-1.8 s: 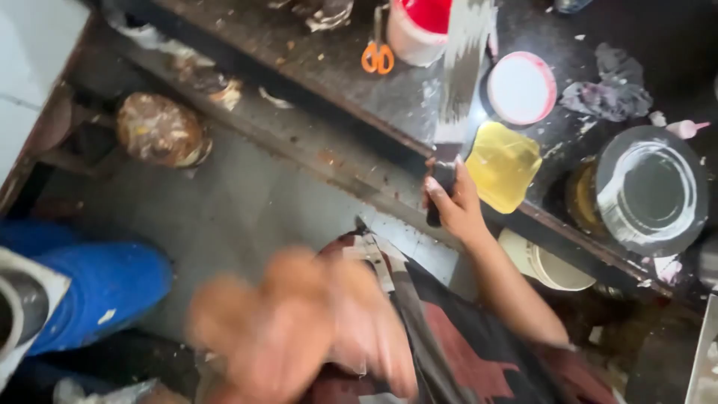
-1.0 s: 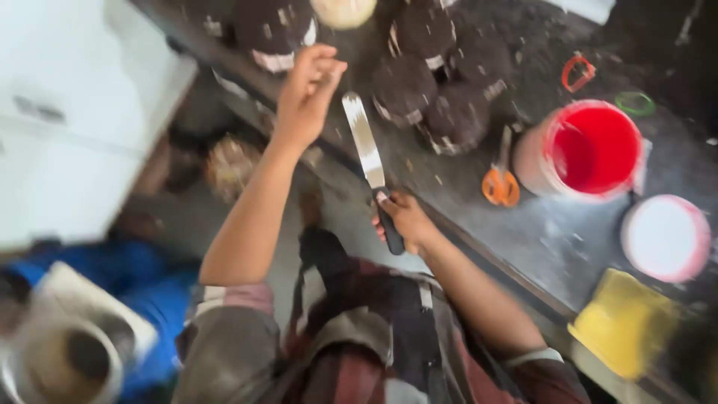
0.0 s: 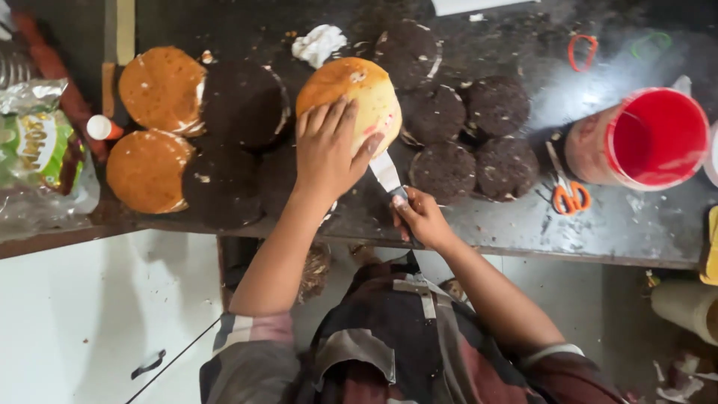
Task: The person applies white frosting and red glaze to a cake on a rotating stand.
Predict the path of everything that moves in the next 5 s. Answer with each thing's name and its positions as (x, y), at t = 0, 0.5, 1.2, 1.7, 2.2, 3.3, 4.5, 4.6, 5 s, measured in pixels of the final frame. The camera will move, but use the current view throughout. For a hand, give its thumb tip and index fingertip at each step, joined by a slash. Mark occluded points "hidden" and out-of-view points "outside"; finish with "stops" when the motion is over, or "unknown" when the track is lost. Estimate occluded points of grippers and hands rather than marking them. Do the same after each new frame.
metal icing spatula with black handle: (383, 168) (656, 305) outside outside outside outside outside outside outside
round yellow layered sponge cake: (349, 110) outside outside outside outside outside outside stops
left hand: (378, 136)/(353, 102) outside outside outside outside outside outside outside outside
right hand: (396, 198)/(395, 208) (665, 345)/(646, 344) outside outside outside outside outside outside outside

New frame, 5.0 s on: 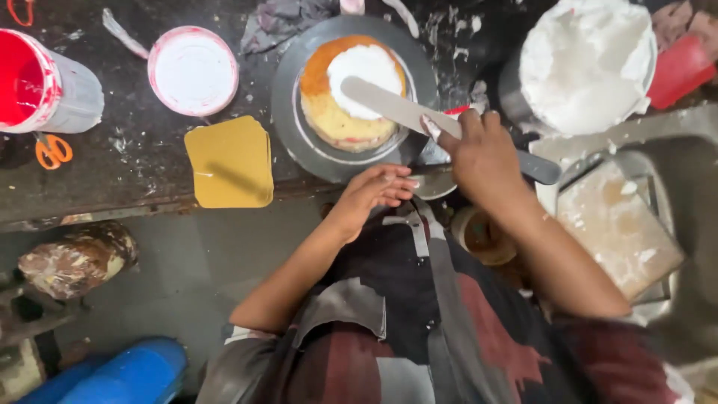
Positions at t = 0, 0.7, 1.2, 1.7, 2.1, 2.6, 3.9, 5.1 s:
metal icing spatula with black handle: (443, 125) (570, 83) (583, 109) (450, 141) (460, 120) (442, 120) (434, 129) (438, 117)
round yellow layered sponge cake: (352, 92) (352, 92) (352, 92) (352, 92) (363, 88) (364, 87) (365, 89) (365, 82)
left hand: (391, 179)/(407, 176) (525, 86)/(513, 75) (519, 103)/(504, 77) (315, 152)/(297, 134) (301, 138)/(301, 133) (316, 163)/(314, 159) (294, 154)/(295, 148) (303, 156)/(306, 153)
right hand: (461, 147)/(452, 135) (588, 96)/(583, 88) (581, 116)/(583, 99) (455, 163)/(451, 152) (462, 135)/(461, 123) (470, 155)/(466, 146) (456, 169)/(463, 165) (460, 157)/(469, 159)

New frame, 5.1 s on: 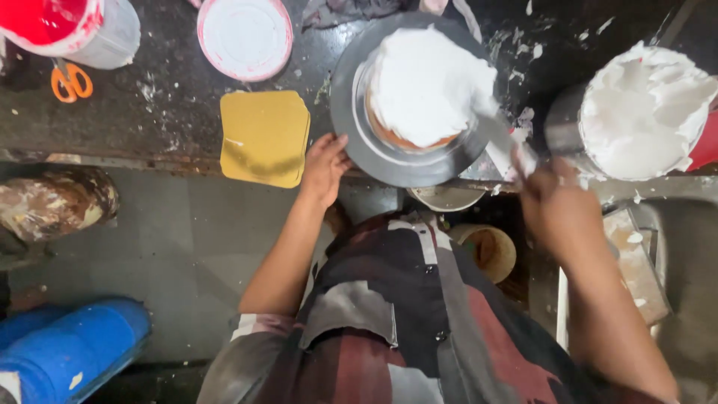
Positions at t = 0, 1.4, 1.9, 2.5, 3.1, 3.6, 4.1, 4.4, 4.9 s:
metal icing spatula with black handle: (505, 140) (638, 171) (522, 131) (516, 148) (522, 136) (478, 148) (488, 165) (484, 166) (496, 139)
round yellow layered sponge cake: (426, 88) (410, 83) (422, 84) stops
left hand: (353, 148)/(354, 145) (360, 167)/(356, 171) (354, 153)/(354, 150) (352, 154)/(352, 152) (367, 168)/(369, 168) (377, 174)/(381, 171) (349, 154)/(351, 147) stops
right hand: (519, 184)/(527, 187) (632, 195)/(623, 186) (538, 178)/(536, 169) (524, 176)/(524, 171) (522, 161)/(526, 153) (490, 175)/(489, 165) (503, 196)/(499, 182) (495, 198)/(493, 186) (509, 177)/(517, 181)

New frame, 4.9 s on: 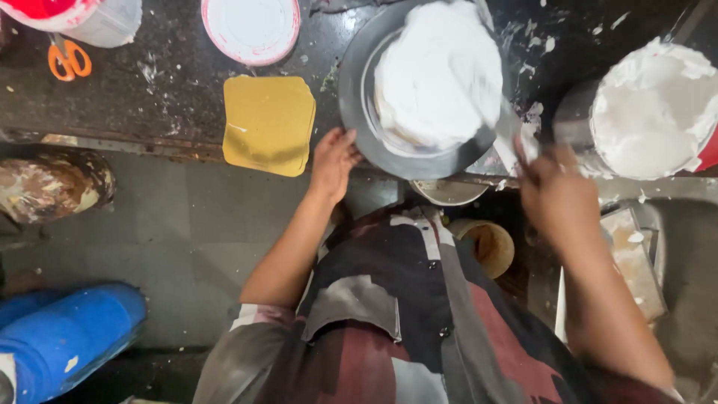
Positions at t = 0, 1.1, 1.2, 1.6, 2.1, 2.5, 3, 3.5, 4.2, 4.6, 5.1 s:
metal icing spatula with black handle: (509, 132) (507, 144) (497, 152) (495, 149) (498, 150) (501, 148) (528, 161) outside (664, 164) (640, 168) (654, 127)
left hand: (358, 140)/(363, 139) (373, 138)/(376, 142) (399, 191)/(405, 189) (380, 174)/(386, 174) (394, 198)/(401, 192) (373, 160)/(371, 156) (390, 175)/(392, 175) (396, 178)/(400, 181) (385, 174)/(389, 173) (373, 166)/(378, 168) (363, 162)/(365, 158)
right hand: (521, 172)/(529, 176) (533, 186)/(539, 179) (517, 188)/(526, 184) (517, 184)/(524, 177) (519, 187)/(528, 180) (516, 183)/(512, 154) (564, 218)/(549, 202) outside (676, 165)/(678, 165) (643, 162)/(637, 164) (694, 166)/(674, 151)

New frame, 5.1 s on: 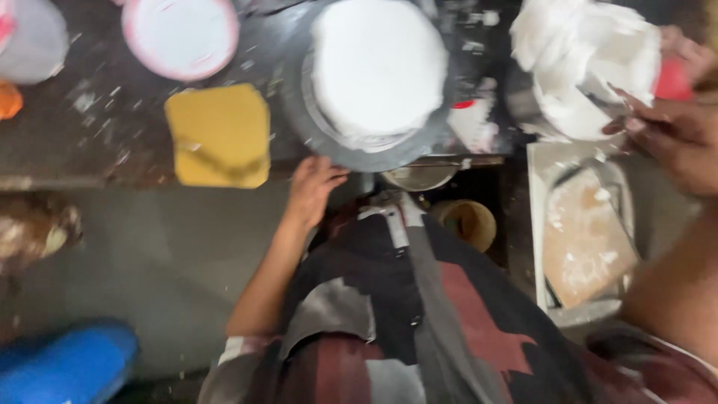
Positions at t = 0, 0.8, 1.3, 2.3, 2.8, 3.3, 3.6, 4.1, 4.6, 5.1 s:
metal icing spatula with black handle: (595, 92) (380, 92) (377, 94) (371, 78) (377, 70) (443, 158) (464, 186) (437, 222) (663, 141) (597, 113)
round yellow layered sponge cake: (378, 67) (382, 67) (387, 68) (391, 69) (389, 68) (394, 81) (386, 77) (371, 80) (368, 74) (368, 74)
round grey rotating cake stand: (371, 83) (384, 86) (386, 88) (386, 90) (385, 89) (382, 92) (373, 92) (368, 91) (365, 84) (365, 84)
left hand: (325, 164)/(328, 159) (326, 150)/(338, 143) (330, 152)/(341, 145) (340, 159)/(341, 150) (338, 158)/(344, 150) (334, 178)/(348, 168) (335, 170)/(344, 161) (347, 196)/(361, 185) (343, 193)/(344, 190) (335, 189)/(338, 177)
right hand: (635, 126)/(616, 113) (378, 150)/(371, 141) (374, 153)/(376, 146) (367, 141)/(364, 133) (365, 129)/(365, 121) unknown

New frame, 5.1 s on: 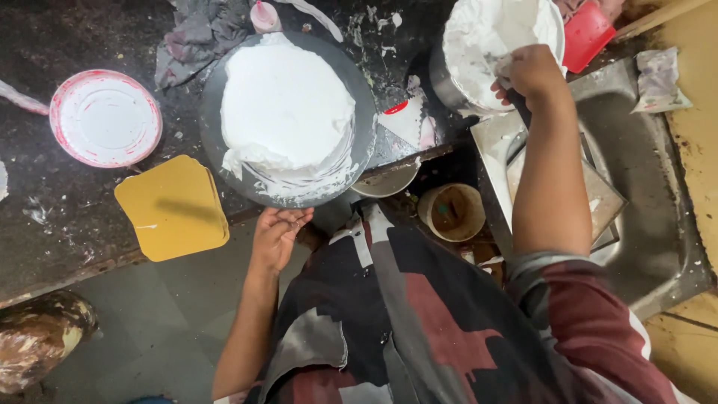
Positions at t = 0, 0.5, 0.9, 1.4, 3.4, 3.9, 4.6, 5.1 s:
metal icing spatula with black handle: (507, 81) (462, 92) (268, 160) (247, 162) hidden (532, 95) (499, 84) (345, 168)
left hand: (292, 223)/(290, 211) (251, 218)/(251, 203) (255, 226)/(265, 199) (271, 217)/(278, 196) (256, 232)/(240, 214) (449, 102)/(424, 76) (467, 117)/(448, 81) (236, 211)/(222, 201)
right hand: (503, 70)/(500, 74) (485, 122)/(486, 114) (289, 211)/(275, 202) (257, 205)/(253, 199) (506, 60)/(514, 53) (523, 83)/(524, 78) (497, 83)/(489, 78) (376, 181)/(375, 173)

